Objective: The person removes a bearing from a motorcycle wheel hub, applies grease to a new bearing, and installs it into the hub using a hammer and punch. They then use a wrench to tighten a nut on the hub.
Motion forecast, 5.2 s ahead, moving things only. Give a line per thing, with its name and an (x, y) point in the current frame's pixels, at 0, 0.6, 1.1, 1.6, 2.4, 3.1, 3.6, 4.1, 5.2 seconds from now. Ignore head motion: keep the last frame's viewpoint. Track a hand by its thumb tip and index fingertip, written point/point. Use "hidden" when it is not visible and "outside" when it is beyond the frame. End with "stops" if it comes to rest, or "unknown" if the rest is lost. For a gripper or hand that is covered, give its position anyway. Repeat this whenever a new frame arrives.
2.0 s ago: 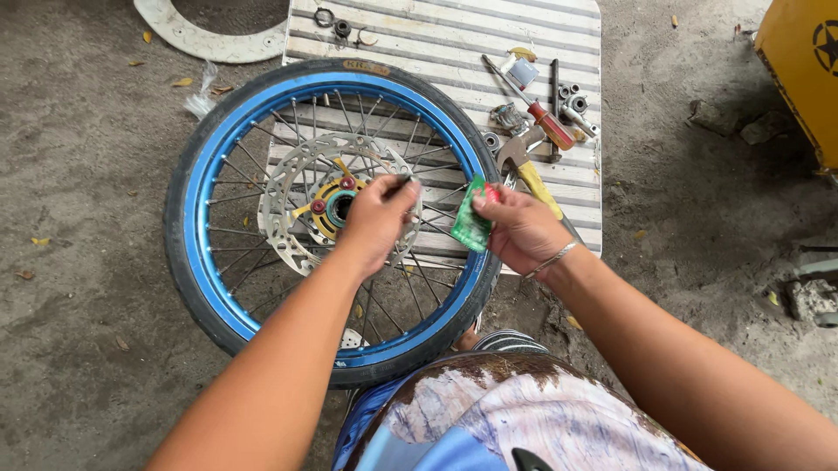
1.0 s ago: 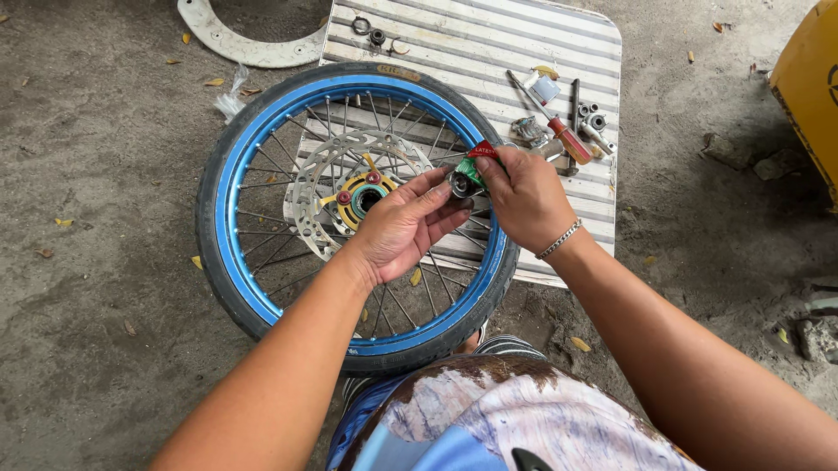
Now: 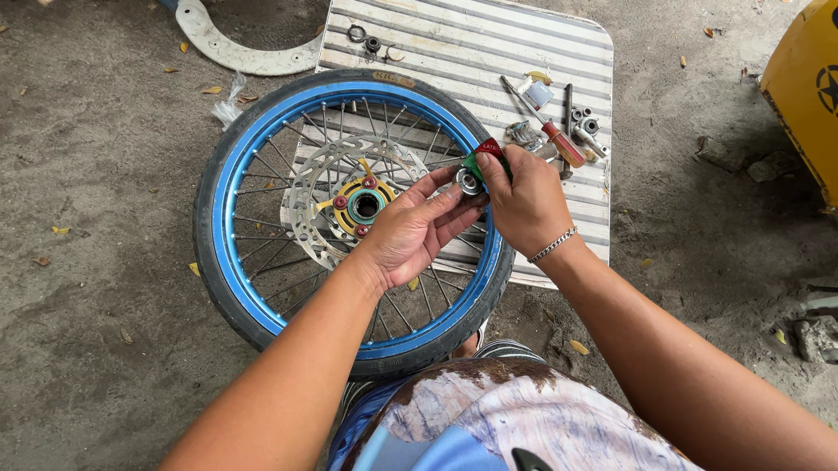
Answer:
small steel ball bearing: (467, 182) (468, 179) (465, 175) (461, 172) (461, 178) (475, 188) (489, 160) (487, 149) (480, 136)
green and red grease packet: (483, 160) (485, 158) (488, 159) (490, 160) (531, 164) (539, 224) (559, 224) stops
left hand: (453, 191)/(463, 172) (454, 190)/(461, 169) (457, 189)/(455, 166) (459, 186)/(449, 163) (459, 187)/(451, 172) (458, 194)/(464, 181) (462, 157)/(482, 156) (462, 149)/(480, 141) (470, 151)/(465, 126)
right hand: (483, 156)/(492, 173) (487, 151)/(492, 167) (491, 153)/(501, 177) (493, 152)/(502, 174) (540, 163)/(526, 170) (545, 209)/(558, 206) (552, 177)/(519, 140) (543, 186)/(509, 144) (537, 181)/(508, 143)

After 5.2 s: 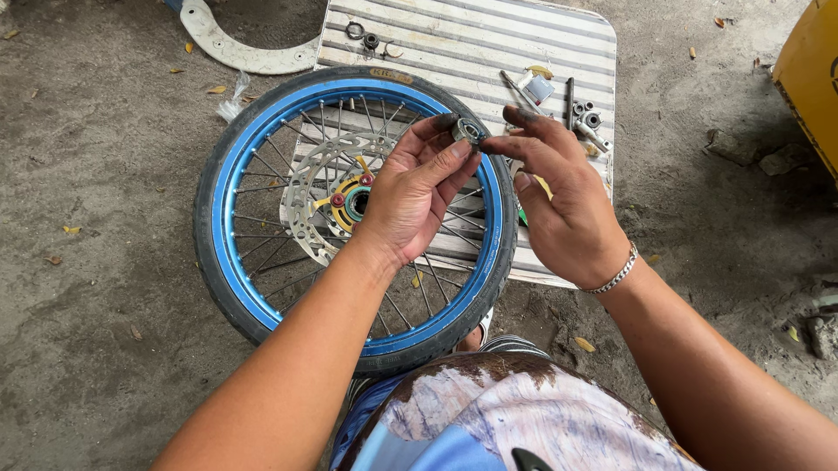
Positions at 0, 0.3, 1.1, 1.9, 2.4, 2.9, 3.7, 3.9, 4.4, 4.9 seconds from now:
small steel ball bearing: (467, 132) (472, 135) (480, 139) (477, 129) (481, 129) (484, 130) (494, 135) (494, 131) (486, 128) (485, 131)
left hand: (457, 148)/(453, 122) (464, 150)/(457, 123) (471, 151)/(471, 125) (474, 147)/(463, 115) (473, 146)/(459, 114) (481, 149)/(466, 111) (495, 158)/(474, 104) (494, 154)/(479, 103) (496, 150)/(466, 100) (498, 155)/(467, 103)
right hand: (524, 178)/(493, 138) (526, 169)/(495, 129) (528, 175)/(503, 134) (515, 175)/(496, 125) (543, 171)/(506, 130) (541, 171)/(508, 130) (551, 161)/(515, 123) (550, 158)/(520, 117) (553, 170)/(509, 135) (550, 159)/(513, 128)

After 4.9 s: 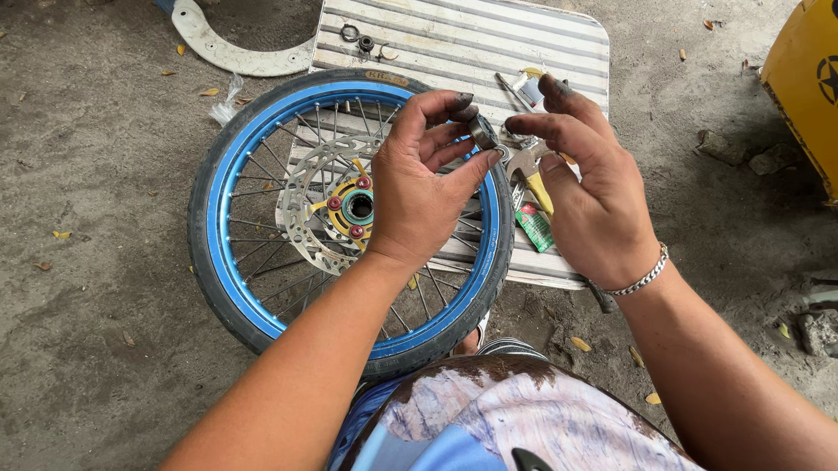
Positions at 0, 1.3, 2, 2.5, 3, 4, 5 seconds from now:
small steel ball bearing: (483, 132) (496, 127) (484, 137) (474, 127) (385, 136) (355, 202) (359, 203)
left hand: (497, 156)/(465, 104) (478, 135)/(459, 89) (470, 143)/(454, 112) (463, 131)/(446, 100) (385, 139)/(367, 118) (360, 213)/(355, 182) (362, 215)/(358, 205)
right hand: (549, 160)/(511, 129) (559, 163)/(521, 108) (534, 191)/(529, 116) (543, 189)/(513, 137) (549, 186)/(536, 131) (489, 217)/(481, 161) (483, 214)/(481, 157)

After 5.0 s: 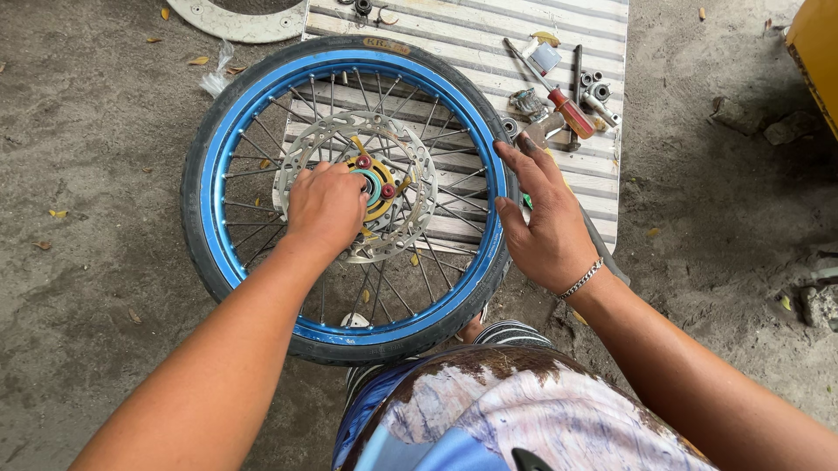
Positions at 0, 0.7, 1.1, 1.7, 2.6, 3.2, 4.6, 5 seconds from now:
blue-rimmed spoked motorcycle wheel: (348, 199) (348, 199) (348, 199) (348, 199) (357, 205) (362, 207) (360, 216) (357, 215)
left hand: (367, 200)/(363, 190) (366, 196)/(361, 191) (364, 197)/(360, 188) (363, 198)/(356, 186) (370, 202)/(365, 192) (377, 204)/(370, 195) (368, 204)/(366, 203) (363, 204)/(360, 209)
right hand: (500, 204)/(499, 143) (499, 205)/(499, 144) (499, 201)/(498, 141) (491, 202)/(489, 145) (480, 209)/(472, 165) (564, 197)/(550, 179) (469, 190)/(450, 175) (474, 191)/(454, 177)

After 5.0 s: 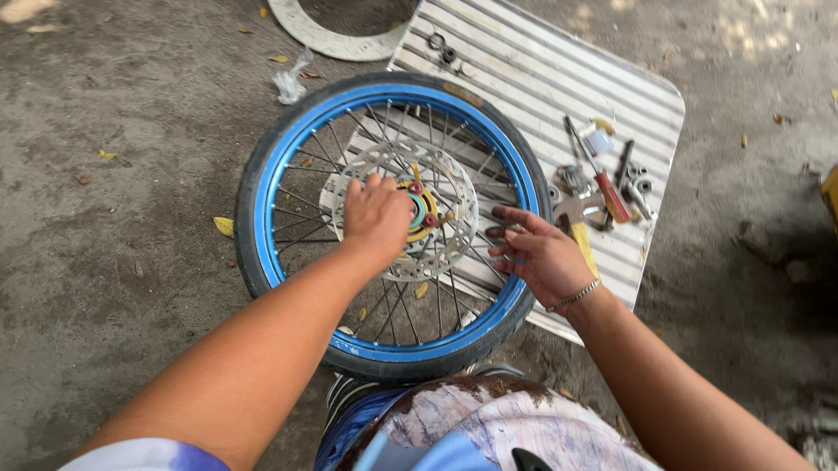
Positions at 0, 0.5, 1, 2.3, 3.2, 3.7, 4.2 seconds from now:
blue-rimmed spoked motorcycle wheel: (394, 224) (401, 214) (403, 216) (403, 216) (403, 218) (409, 214) (440, 208)
left hand: (402, 215)/(398, 220) (413, 212)/(410, 206) (414, 214)/(413, 210) (414, 214)/(411, 206) (412, 217)/(411, 199) (460, 218)/(471, 196) (533, 239)/(545, 222)
right hand: (510, 231)/(494, 213) (521, 235)/(508, 216) (523, 236)/(510, 216) (525, 242)/(514, 221) (569, 247)/(567, 228) (559, 264)/(552, 247) (571, 271)/(564, 253)

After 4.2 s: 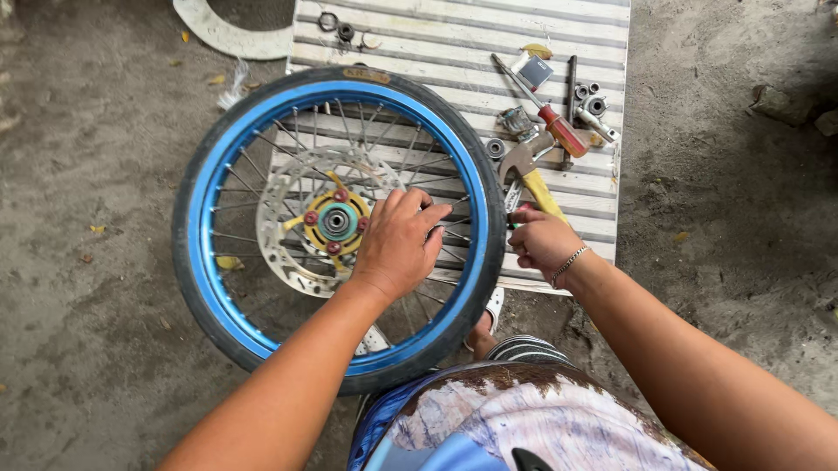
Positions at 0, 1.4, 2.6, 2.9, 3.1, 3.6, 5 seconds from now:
dark steel punch rod: (571, 96) (573, 120) (259, 208) (279, 202) (277, 198) (299, 188) (494, 170)
left hand: (440, 233)/(446, 211) (488, 250)/(493, 225) (266, 224)/(265, 215) (286, 215)/(284, 205) (287, 211)/(282, 203) (303, 207)/(303, 200) (495, 197)/(514, 159)
right hand: (515, 236)/(509, 216) (575, 167)/(576, 165) (384, 215)/(377, 189) (431, 218)/(425, 198) (440, 216)/(433, 198) (453, 216)/(445, 199) (530, 184)/(522, 199)

